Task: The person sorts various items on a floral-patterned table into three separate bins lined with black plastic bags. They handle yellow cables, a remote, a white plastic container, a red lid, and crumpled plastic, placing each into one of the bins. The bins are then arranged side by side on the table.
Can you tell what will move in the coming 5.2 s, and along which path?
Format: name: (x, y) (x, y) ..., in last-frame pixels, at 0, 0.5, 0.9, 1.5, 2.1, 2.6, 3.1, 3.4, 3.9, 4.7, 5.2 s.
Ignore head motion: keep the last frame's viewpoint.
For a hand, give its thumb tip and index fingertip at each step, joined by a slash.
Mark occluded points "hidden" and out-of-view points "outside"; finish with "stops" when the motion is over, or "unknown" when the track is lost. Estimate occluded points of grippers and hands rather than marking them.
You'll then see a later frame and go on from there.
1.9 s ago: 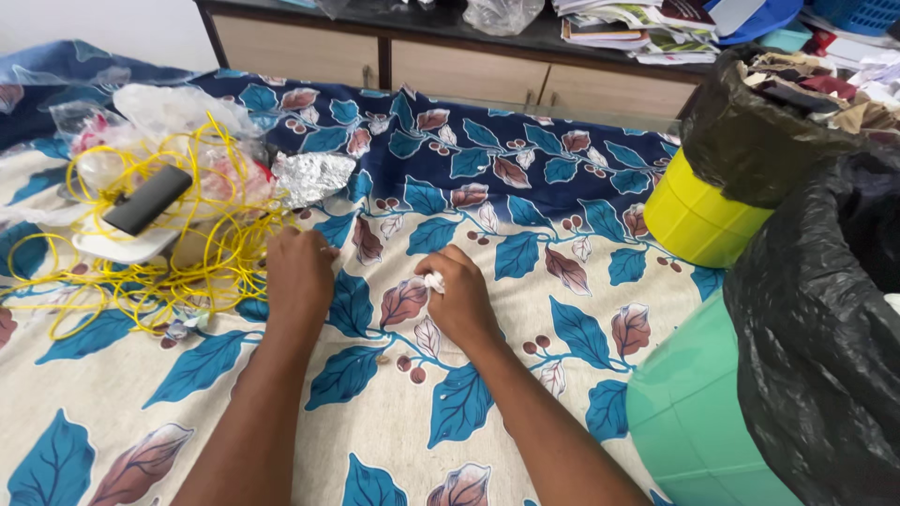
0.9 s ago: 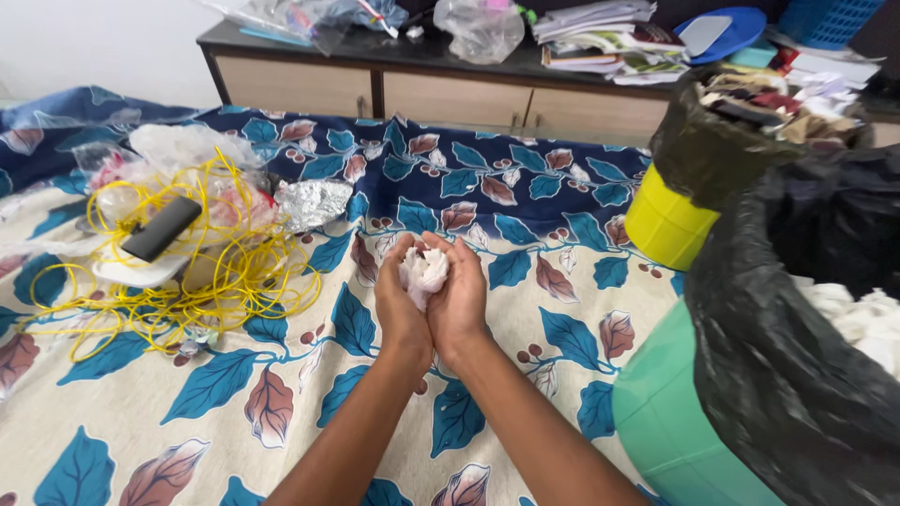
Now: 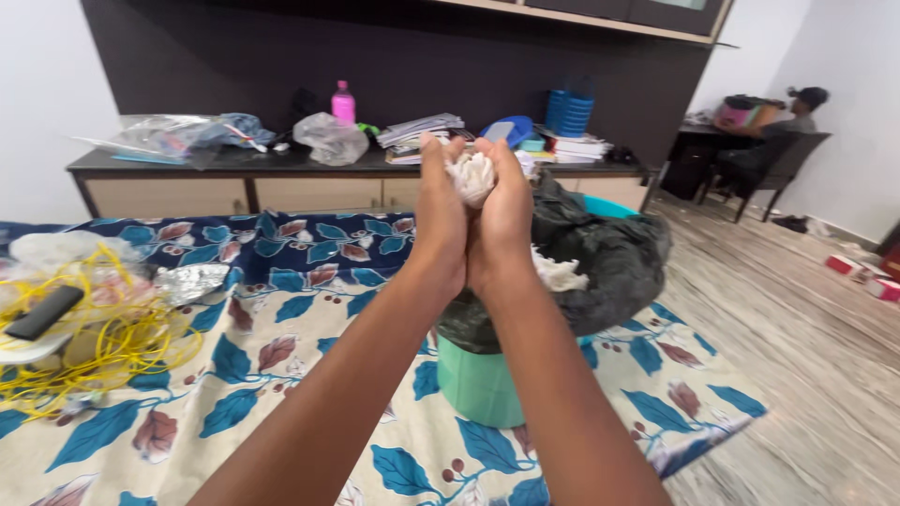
crumpled white tissue wad: (471, 174) (504, 279) hidden hidden hidden hidden hidden hidden hidden hidden hidden
green bin with black liner: (541, 302) (541, 302) (516, 319) (516, 315) (410, 240) (361, 210) (373, 209) (362, 191) stops
blue bin with black liner: (607, 209) (607, 209) (607, 209) (607, 209) (607, 209) (576, 269) (608, 182) (471, 222) (353, 308) (351, 311) (356, 316)
left hand: (425, 140)/(472, 140) (470, 230)/(451, 206) (451, 244)/(432, 219) (483, 317)/(447, 265) (383, 223)/(341, 193) (360, 202)/(319, 187) (381, 214)/(304, 161) (317, 190)/(310, 199) (276, 237)/(289, 234) (240, 220)/(265, 218) (251, 280)/(272, 266)
right hand: (505, 144)/(470, 141) (515, 296)/(494, 273) (518, 325)/(503, 316) (483, 251)/(487, 252) (515, 145)/(525, 132) (541, 282)/(575, 235) (577, 225)/(591, 220) (468, 267)/(481, 254) (355, 354)/(373, 296) (431, 239)/(431, 233) (449, 260)/(441, 256)

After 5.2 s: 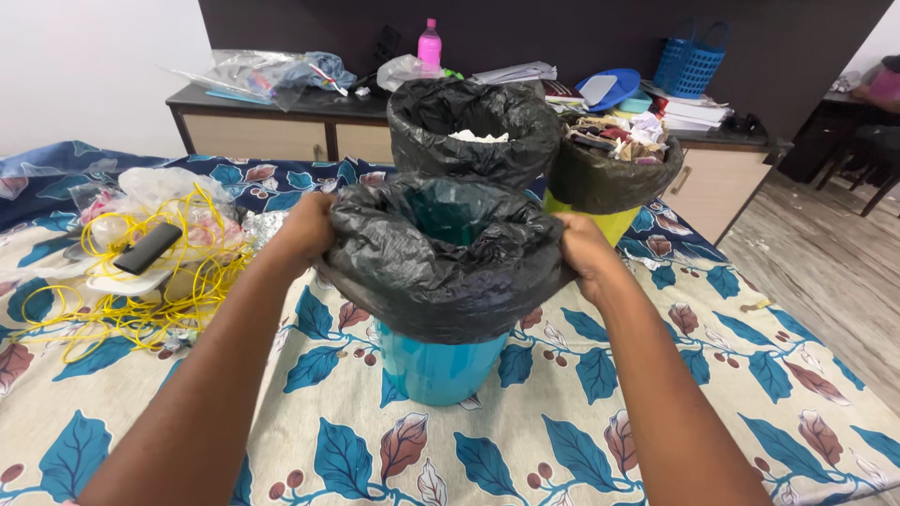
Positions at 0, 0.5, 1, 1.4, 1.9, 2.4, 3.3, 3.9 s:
blue bin with black liner: (443, 284) (443, 287) (507, 284) stops
short yellow cable: hidden hidden hidden hidden (224, 295) (322, 300) (368, 295) (329, 338)
left hand: (336, 229)/(356, 215) (309, 200)/(331, 185) (288, 240)/(331, 234) (238, 294)/(238, 288) (243, 311)/(239, 297) (311, 307)/(311, 300) (350, 347)/(356, 339) (305, 313)/(311, 299)
right hand: (548, 230)/(537, 223) (567, 229)/(550, 224) (597, 291)/(595, 280) (267, 354)/(267, 350) (344, 324)/(352, 299) (344, 317)/(353, 274) (363, 294)/(353, 300) (343, 307)/(353, 346)

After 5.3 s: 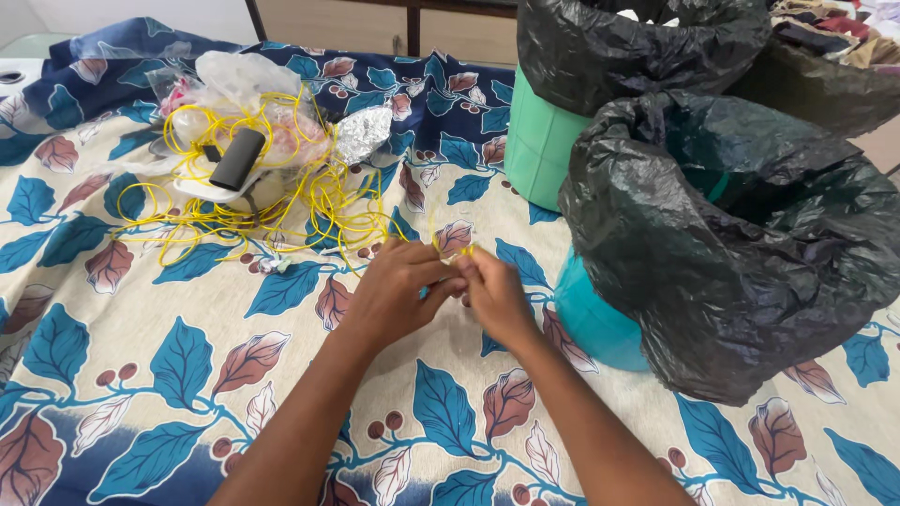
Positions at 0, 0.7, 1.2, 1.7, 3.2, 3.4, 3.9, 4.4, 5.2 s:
short yellow cable: (458, 253) (476, 238) (470, 229) (680, 57) outside hidden hidden hidden hidden
thin yellow cable: hidden hidden hidden hidden (403, 240) (441, 253) (466, 244) (425, 236) (431, 236)
left hand: (460, 285)/(456, 276) (450, 273)/(440, 269) (444, 216)/(466, 226) outside/(716, 9) (414, 244)/(396, 242) (445, 248)/(440, 243) (445, 246)/(440, 246) (401, 217)/(379, 225) (427, 231)/(410, 219)
right hand: (464, 254)/(461, 274) (498, 227)/(482, 253) (473, 241)/(445, 231) (776, 50)/(785, 33) (438, 260)/(436, 245) (448, 251)/(446, 226) (499, 221)/(480, 238) (465, 240)/(469, 238) (444, 248)/(432, 274)

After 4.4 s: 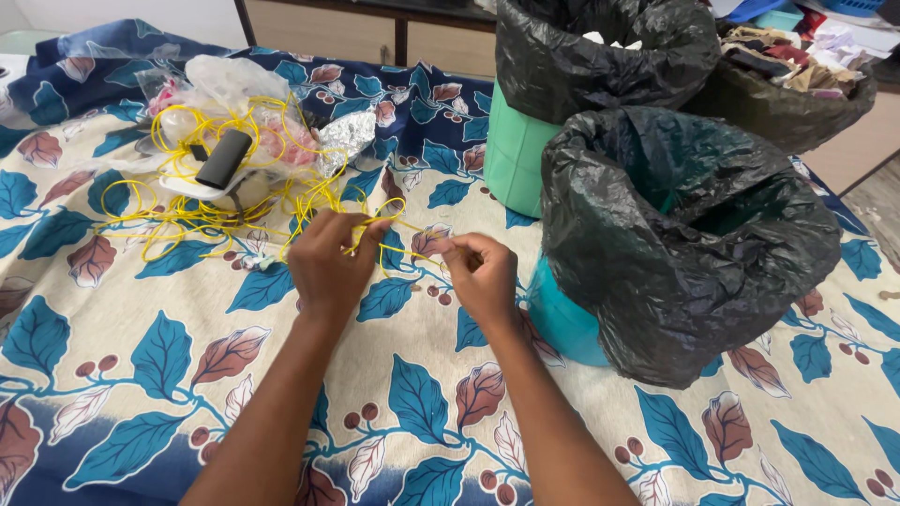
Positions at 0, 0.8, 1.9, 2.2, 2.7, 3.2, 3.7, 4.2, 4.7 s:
thin yellow cable: (405, 239) (410, 239) (447, 252) (445, 246) (456, 246) (409, 278) (464, 194) (705, 53) (681, 192)
left hand: (381, 221)/(360, 228) (406, 234)/(391, 224) (427, 277)/(434, 274) (421, 286)/(421, 279) (416, 263)/(417, 268) (402, 244)/(397, 241) (420, 241)/(433, 236) (668, 40)/outside (656, 183)/(733, 70)
right hand: (443, 243)/(447, 241) (422, 250)/(411, 275) (479, 226)/(465, 238) (427, 247)/(431, 261) (492, 216)/(475, 233) (414, 259)/(426, 299) (447, 201)/(429, 215) (683, 85)/(663, 108) (697, 214)/(701, 201)

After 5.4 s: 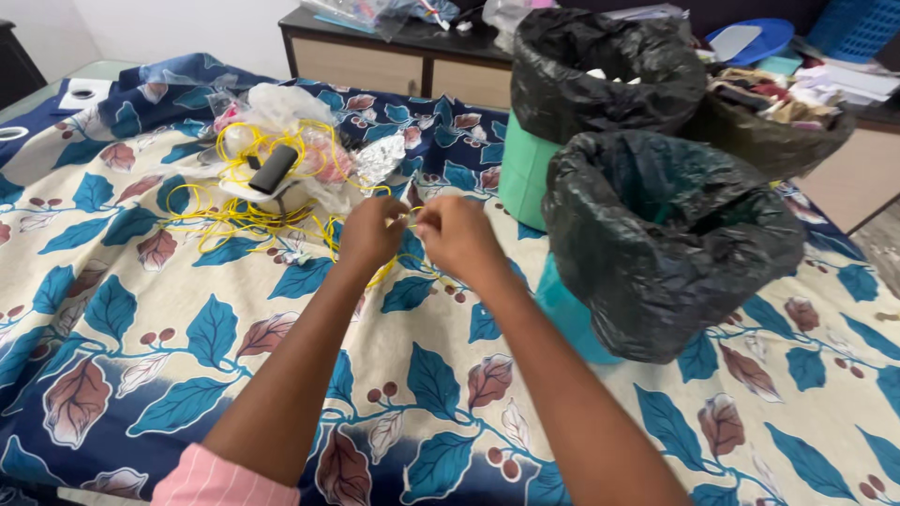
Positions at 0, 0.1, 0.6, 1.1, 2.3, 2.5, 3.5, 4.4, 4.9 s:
long tangled yellow cable: (380, 253) (385, 251) (377, 243) (439, 239) (400, 261) (391, 259) (501, 234) (484, 175) (667, 110)
left hand: (406, 221)/(408, 209) (381, 229)/(382, 212) (347, 226)/(355, 206) (431, 257)/(407, 209) (369, 223)/(371, 223) (339, 218)/(367, 218) (408, 259)/(406, 254) (425, 150)/(457, 145) (677, 107)/(683, 128)
right hand: (415, 229)/(418, 221) (400, 252)/(409, 205) (383, 270)/(380, 259) (469, 215)/(449, 217) (380, 258)/(395, 238) (370, 262)/(387, 228) (494, 213)/(495, 205) (480, 164)/(491, 146) (675, 110)/(686, 107)

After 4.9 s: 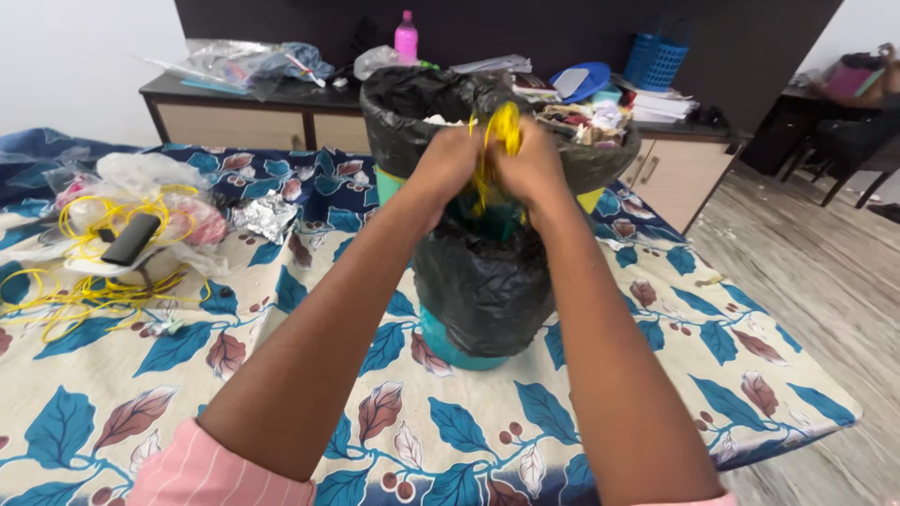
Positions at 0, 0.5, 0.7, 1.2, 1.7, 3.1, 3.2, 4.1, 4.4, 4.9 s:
looped yellow cable: (96, 295) (96, 295) (96, 295) (96, 295) (103, 289) (310, 295) (315, 298) (310, 296) (292, 293) (287, 229)
left hand: (484, 139)/(495, 155) (434, 171)/(443, 162) (389, 178)/(390, 172) (214, 276)/(213, 271) (140, 310)/(141, 285) (326, 331)/(299, 267) (322, 338)/(295, 269) (300, 292)/(295, 298) (280, 287)/(298, 289) (263, 221)/(291, 202)
right hand: (486, 142)/(498, 138) (469, 180)/(482, 158) (386, 183)/(392, 165) (276, 307)/(278, 303) (280, 316)/(279, 314) (335, 283)/(324, 271) (347, 286)/(334, 278) (333, 270)/(333, 285) (309, 286)/(299, 290) (304, 218)/(295, 206)

